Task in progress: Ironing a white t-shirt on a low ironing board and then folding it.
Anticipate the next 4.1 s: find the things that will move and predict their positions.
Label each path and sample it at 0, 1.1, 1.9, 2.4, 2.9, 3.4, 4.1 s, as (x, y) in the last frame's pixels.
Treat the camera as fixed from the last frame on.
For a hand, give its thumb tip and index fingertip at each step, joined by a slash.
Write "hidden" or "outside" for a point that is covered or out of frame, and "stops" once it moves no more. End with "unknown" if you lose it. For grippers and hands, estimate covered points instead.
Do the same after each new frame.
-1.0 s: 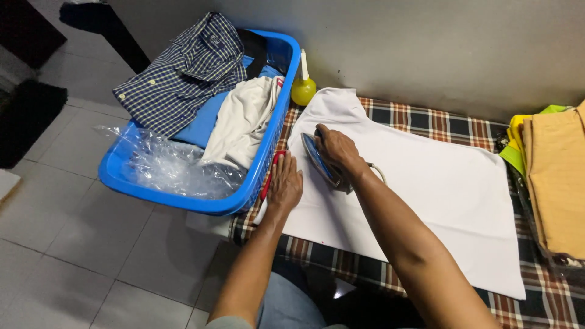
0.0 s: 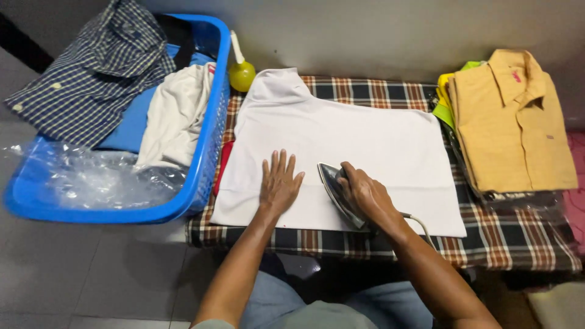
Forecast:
corded clothes iron: (343, 195) (384, 213) (335, 192) (286, 177) (275, 163) (265, 149) (262, 175)
left hand: (305, 173)/(293, 156) (272, 183)/(259, 166) (268, 183)/(255, 166) (252, 187)/(234, 173) (251, 187)/(232, 174) (249, 187)/(232, 174) (239, 186)/(231, 175)
right hand: (339, 180)/(341, 165) (383, 196)/(385, 181) (337, 174)/(337, 157) (278, 153)/(281, 142) (267, 139)/(268, 127) (253, 125)/(256, 111) (251, 156)/(253, 142)

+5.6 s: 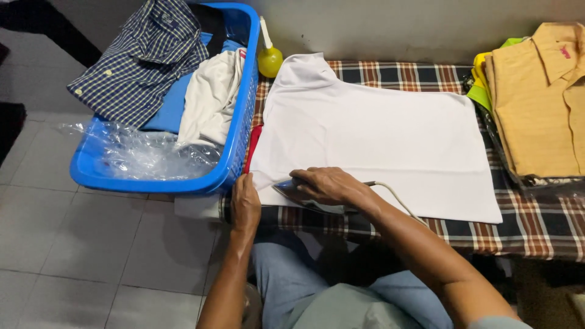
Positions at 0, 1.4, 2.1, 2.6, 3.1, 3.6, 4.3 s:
corded clothes iron: (311, 194) (384, 190) (411, 192) (431, 183) (463, 188) (471, 192) (512, 215)
left hand: (251, 185)/(252, 173) (326, 158)/(314, 143) (320, 162)/(311, 142) (325, 156)/(313, 143) (323, 157)/(312, 143) (323, 156)/(311, 143) (309, 151)/(302, 141)
right hand: (300, 187)/(292, 174) (383, 175)/(385, 161) (413, 180)/(417, 163) (437, 167)/(445, 155) (470, 170)/(479, 159) (481, 175)/(489, 165) (524, 197)/(524, 183)

